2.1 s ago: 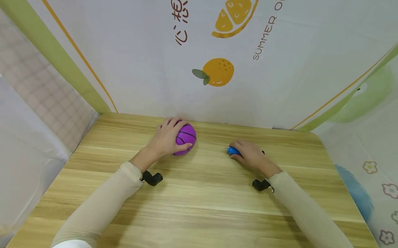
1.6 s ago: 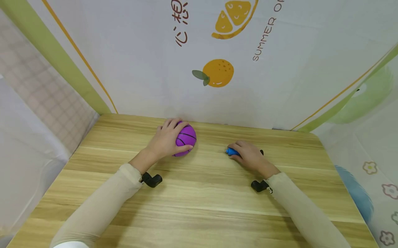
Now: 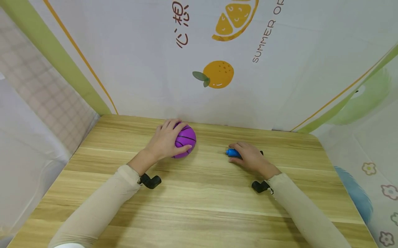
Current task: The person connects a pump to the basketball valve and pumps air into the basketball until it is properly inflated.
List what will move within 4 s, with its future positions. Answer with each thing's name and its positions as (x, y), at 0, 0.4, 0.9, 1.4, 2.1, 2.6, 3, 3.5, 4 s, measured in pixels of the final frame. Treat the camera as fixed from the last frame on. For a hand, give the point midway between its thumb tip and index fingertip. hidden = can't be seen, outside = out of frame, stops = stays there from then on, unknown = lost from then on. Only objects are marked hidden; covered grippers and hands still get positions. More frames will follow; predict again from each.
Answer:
small purple basketball: (180, 141) (180, 142) (182, 138) (181, 137) (179, 141) (178, 143) (177, 145) (176, 149) (173, 154)
left hand: (186, 136) (186, 136) (187, 134) (186, 135) (184, 137) (182, 140) (179, 143) (175, 147) (166, 154)
right hand: (226, 154) (227, 154) (226, 154) (226, 154) (231, 150) (235, 149) (240, 147) (245, 147) (252, 146)

